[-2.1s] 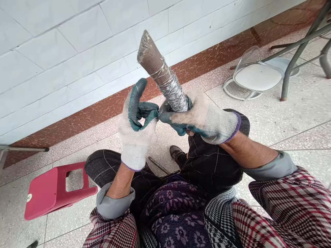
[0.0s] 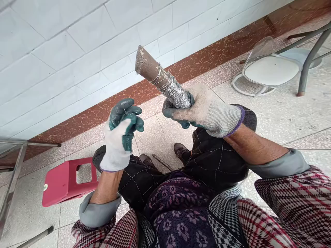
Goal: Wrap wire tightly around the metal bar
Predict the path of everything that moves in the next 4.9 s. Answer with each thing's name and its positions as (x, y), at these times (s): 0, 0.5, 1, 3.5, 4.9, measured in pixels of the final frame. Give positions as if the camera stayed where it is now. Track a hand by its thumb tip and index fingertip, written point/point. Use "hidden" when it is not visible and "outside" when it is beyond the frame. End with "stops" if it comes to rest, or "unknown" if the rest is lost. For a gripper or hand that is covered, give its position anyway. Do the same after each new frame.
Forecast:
wire-wrapped metal bar: (168, 85) (164, 97) (164, 93) (243, 31) (168, 79)
flat dark metal bar: (162, 163) (162, 163) (162, 163) hidden (152, 147)
left hand: (133, 115)/(131, 104) (117, 109)/(128, 120) (128, 127)/(127, 118) unknown
right hand: (168, 117)/(172, 116) (167, 120)/(167, 117) (167, 122)/(169, 120) (220, 53)/(232, 48) (168, 90)/(169, 84)

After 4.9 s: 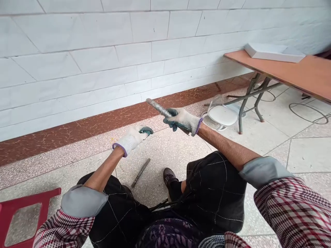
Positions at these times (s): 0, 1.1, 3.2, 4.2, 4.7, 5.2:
wire-wrapped metal bar: (165, 113) (145, 116) (162, 118) (163, 111) (165, 127) (162, 141)
left hand: (147, 135)/(150, 129) (145, 118)/(145, 119) (156, 135)/(156, 132) (156, 134)/(161, 135) (156, 138)/(158, 139) unknown
right hand: (164, 122)/(166, 117) (148, 125)/(146, 120) (165, 124)/(167, 123) (167, 119)/(170, 119) (170, 135)/(171, 132) (173, 143)/(172, 139)

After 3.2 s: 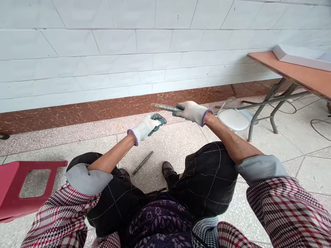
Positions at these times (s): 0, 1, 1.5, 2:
wire-wrapped metal bar: (171, 109) (173, 100) (172, 119) (167, 130)
right hand: (173, 115)/(175, 115) (176, 109)/(178, 110) (176, 126)/(177, 124) (178, 132)/(177, 130)

